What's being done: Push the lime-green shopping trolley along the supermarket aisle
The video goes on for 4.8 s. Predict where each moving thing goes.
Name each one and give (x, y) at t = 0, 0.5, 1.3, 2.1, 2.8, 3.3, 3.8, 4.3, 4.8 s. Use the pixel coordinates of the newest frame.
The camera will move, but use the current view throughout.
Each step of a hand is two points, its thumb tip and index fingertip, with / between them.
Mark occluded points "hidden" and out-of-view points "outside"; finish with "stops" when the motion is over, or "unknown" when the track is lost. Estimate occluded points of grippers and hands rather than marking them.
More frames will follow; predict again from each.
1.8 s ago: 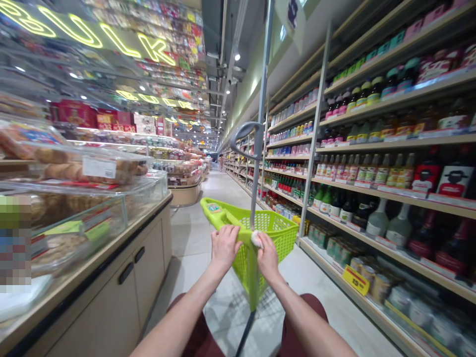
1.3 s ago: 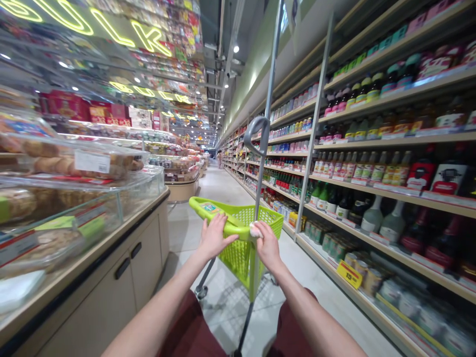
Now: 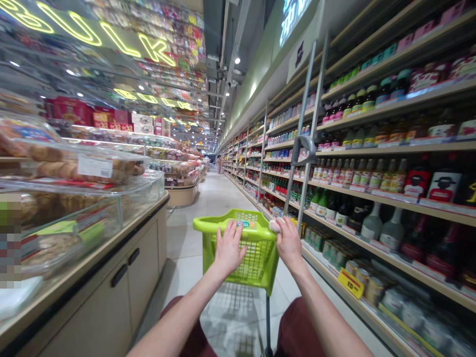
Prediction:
lime-green shopping trolley: (238, 246) (239, 246) (244, 248) (246, 250) (250, 249) (246, 248) (243, 249) stops
crumpled white wipe: (274, 226) (269, 225) (255, 226) (246, 225) (246, 222) (256, 226) (260, 226) (265, 227) (243, 219)
left hand: (243, 246)/(243, 225) (235, 241)/(236, 223) (232, 240)/(232, 226) (238, 230)/(237, 214) (244, 227)/(246, 217) (251, 235)/(257, 230) (262, 233)/(264, 226) (265, 232)/(266, 225) (244, 225)/(244, 224)
right hand: (280, 234)/(273, 220) (276, 233)/(268, 219) (263, 233)/(254, 220) (251, 234)/(247, 220) (272, 229)/(270, 219) (272, 236)/(267, 222) (273, 240)/(268, 223) (275, 242)/(269, 226) (276, 244)/(271, 226)

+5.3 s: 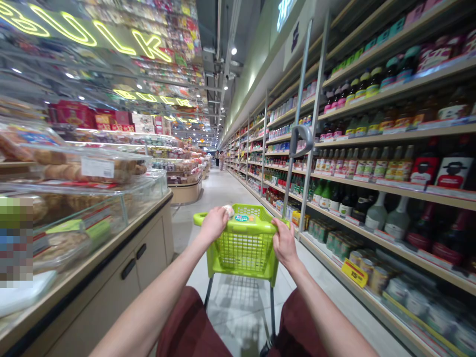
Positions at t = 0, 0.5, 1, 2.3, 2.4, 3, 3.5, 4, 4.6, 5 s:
lime-green shopping trolley: (242, 241) (244, 241) (244, 240) (244, 240) (245, 240) (244, 242) (240, 244) (238, 244) (238, 246) (239, 250)
crumpled white wipe: (228, 211) (243, 212) (255, 216) (232, 215) (235, 215) (232, 223) (254, 229) (249, 227) (257, 228) (250, 231)
left hand: (229, 215)/(231, 216) (242, 218)/(244, 217) (252, 229)/(255, 221) (233, 222)/(233, 219) (236, 222)/(235, 220) (231, 233)/(235, 225) (253, 239)/(257, 232) (244, 233)/(250, 229) (254, 233)/(259, 229) (250, 237)/(255, 232)
right hand: (279, 236)/(273, 219) (274, 230)/(269, 216) (268, 232)/(265, 218) (267, 233)/(263, 219) (270, 231)/(267, 218) (265, 226)/(260, 218) (277, 227)/(270, 219) (272, 229)/(267, 223) (285, 234)/(279, 229) (284, 236)/(279, 231)

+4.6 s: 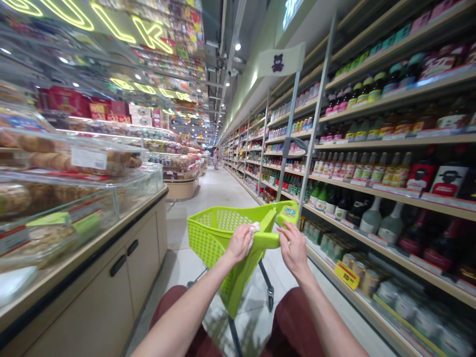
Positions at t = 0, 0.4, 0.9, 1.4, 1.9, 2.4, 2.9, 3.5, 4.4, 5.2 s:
crumpled white wipe: (254, 228) (247, 231) (254, 231) (259, 232) (252, 233) (238, 226) (273, 237) (266, 231) (264, 254) (257, 248)
left hand: (251, 233)/(256, 229) (247, 237)/(252, 232) (250, 239)/(254, 234) (254, 240)/(259, 234) (247, 240)/(251, 236) (235, 228)/(236, 224) (257, 245)/(256, 236) (238, 251)/(240, 232) (238, 253)/(240, 233) (241, 253)/(244, 235)
right hand: (283, 235)/(277, 230) (282, 237)/(277, 232) (288, 238)/(282, 233) (294, 237)/(286, 228) (300, 235)/(294, 227) (292, 238)/(288, 224) (279, 246)/(273, 229) (266, 244)/(259, 238) (264, 272)/(257, 267) (258, 263)/(251, 256)

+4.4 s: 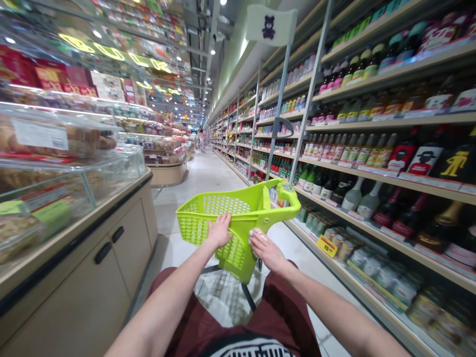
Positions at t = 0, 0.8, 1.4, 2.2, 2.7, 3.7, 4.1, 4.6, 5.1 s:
lime-green shopping trolley: (231, 225) (234, 225) (237, 226) (239, 226) stops
crumpled white wipe: (255, 234) (248, 229) (246, 221) (267, 210) (242, 219) (222, 210) (239, 217) (247, 214) (231, 216)
left hand: (230, 235)/(231, 216) (233, 234)/(235, 217) (228, 236)/(230, 219) (217, 237)/(219, 221) (225, 229)/(227, 214) (223, 216)/(223, 207) (236, 225)/(242, 218) (240, 225)/(248, 216) (226, 228)/(235, 219)
right hand: (255, 250)/(249, 246) (249, 243)/(243, 237) (248, 234)/(241, 229) (264, 215)/(259, 208) (245, 221)/(238, 215) (239, 221)/(238, 211) (250, 223)/(245, 215) (255, 227)/(250, 218) (256, 229)/(251, 218)

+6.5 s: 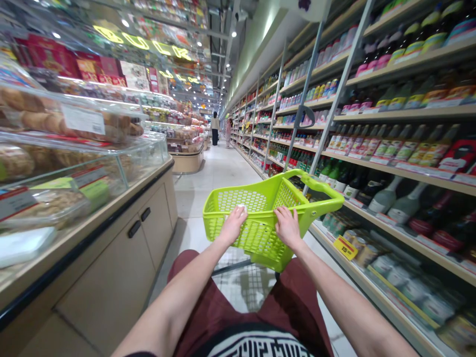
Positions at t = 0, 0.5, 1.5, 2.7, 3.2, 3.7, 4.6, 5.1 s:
crumpled white wipe: (242, 209) (223, 231) (200, 251) (198, 249) (203, 230) (215, 239) (228, 227) (235, 220)
left hand: (235, 222)/(246, 215) (215, 245)/(227, 235) (200, 245)/(204, 243) (201, 251)/(201, 246) (211, 256)/(207, 239) (207, 253)/(206, 241) (222, 248)/(222, 237) (225, 247)/(226, 235)
right hand: (280, 222)/(274, 211) (280, 222)/(275, 210) (206, 260)/(203, 257) (206, 254)/(198, 240) (204, 230)/(201, 218) (217, 244)/(210, 242) (230, 237)/(223, 232) (238, 232)/(230, 226)

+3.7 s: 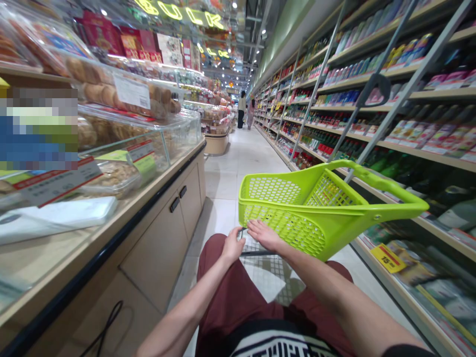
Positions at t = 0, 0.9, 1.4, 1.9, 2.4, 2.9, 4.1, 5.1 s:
crumpled white wipe: (251, 227) (265, 217) (273, 210) (281, 206) (292, 203) (296, 221) (357, 195) (303, 202)
left hand: (243, 239)/(241, 227) (259, 238)/(259, 226) (262, 238)/(262, 225) (264, 236)/(263, 224) (272, 236)/(271, 223) (280, 240)/(281, 225) (291, 240)/(293, 225) (277, 216)/(280, 200)
right hand: (252, 232)/(245, 229) (267, 228)/(259, 221) (276, 224)/(268, 216) (285, 222)/(276, 214) (295, 220)/(287, 211) (300, 236)/(291, 227) (359, 219)/(349, 204) (310, 215)/(300, 207)

